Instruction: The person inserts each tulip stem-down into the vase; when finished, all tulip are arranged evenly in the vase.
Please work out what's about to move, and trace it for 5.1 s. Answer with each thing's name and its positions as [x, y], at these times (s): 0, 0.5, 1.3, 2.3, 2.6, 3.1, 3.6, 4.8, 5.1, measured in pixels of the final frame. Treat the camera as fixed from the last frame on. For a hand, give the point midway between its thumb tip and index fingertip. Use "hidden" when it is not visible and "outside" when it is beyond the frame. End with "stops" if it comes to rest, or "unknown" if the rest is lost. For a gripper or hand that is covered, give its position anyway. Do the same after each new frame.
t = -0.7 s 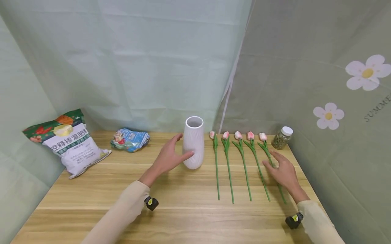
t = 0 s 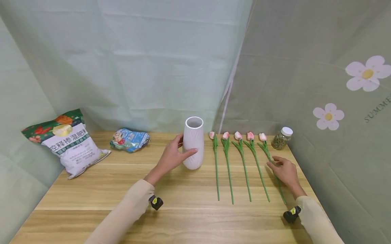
pale pink tulip: [270, 159] [270, 159] [270, 158] [273, 154] [275, 151] [275, 145] [273, 137] [264, 117] [265, 113]
right hand: [265, 159] [265, 161] [264, 162] [269, 158] [270, 155] [269, 149] [266, 140] [255, 120] [254, 116]

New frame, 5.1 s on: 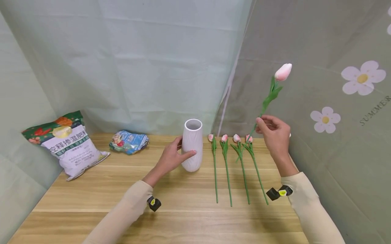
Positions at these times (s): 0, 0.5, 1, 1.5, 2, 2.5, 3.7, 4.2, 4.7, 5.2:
pale pink tulip: [261, 115] [262, 107] [264, 96] [251, 86] [232, 95] [220, 105] [204, 116] [191, 121] stops
right hand: [252, 118] [251, 110] [252, 98] [238, 88] [220, 98] [207, 110] [197, 120] [194, 122] [202, 125] [221, 134]

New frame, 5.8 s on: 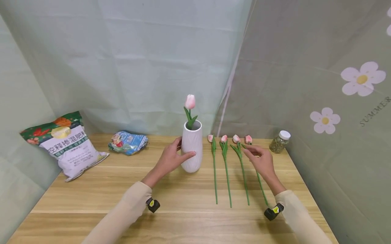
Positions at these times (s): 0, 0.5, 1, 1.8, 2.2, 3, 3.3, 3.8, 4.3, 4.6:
deeper pink tulip: [252, 154] [252, 154] [252, 154] [252, 154] [252, 154] [253, 161] [253, 161] [256, 161] [259, 156] [260, 153]
right hand: [239, 148] [248, 156] [251, 161] [249, 163] [248, 163] [248, 164] [249, 165] [251, 164] [255, 160] [257, 155]

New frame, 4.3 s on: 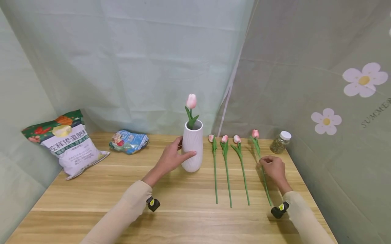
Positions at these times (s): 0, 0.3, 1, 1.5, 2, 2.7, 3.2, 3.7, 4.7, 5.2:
deeper pink tulip: [260, 157] [262, 154] [262, 147] [264, 141] [265, 134] [265, 125] [262, 120] [262, 112] [268, 97] [263, 91]
right hand: [255, 160] [257, 156] [257, 152] [257, 144] [258, 138] [257, 130] [252, 124] [251, 116] [254, 100] [248, 94]

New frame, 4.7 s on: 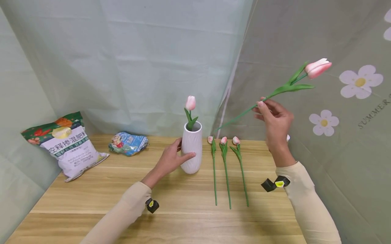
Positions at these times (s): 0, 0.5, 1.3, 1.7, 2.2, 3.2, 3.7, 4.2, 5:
deeper pink tulip: [266, 98] [261, 93] [233, 96] [220, 103] [208, 115] [201, 120] [197, 123] stops
right hand: [252, 101] [246, 96] [221, 99] [208, 108] [197, 120] [193, 125] [194, 124] [208, 128] [229, 147]

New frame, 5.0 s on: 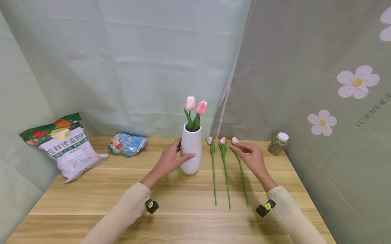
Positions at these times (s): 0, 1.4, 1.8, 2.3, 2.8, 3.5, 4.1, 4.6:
pink and white tulip: [240, 164] [240, 164] [240, 164] [240, 163] [240, 162] [246, 158] [250, 147] [252, 136]
right hand: [228, 147] [236, 164] [234, 164] [234, 165] [234, 166] [241, 162] [243, 149] [245, 140]

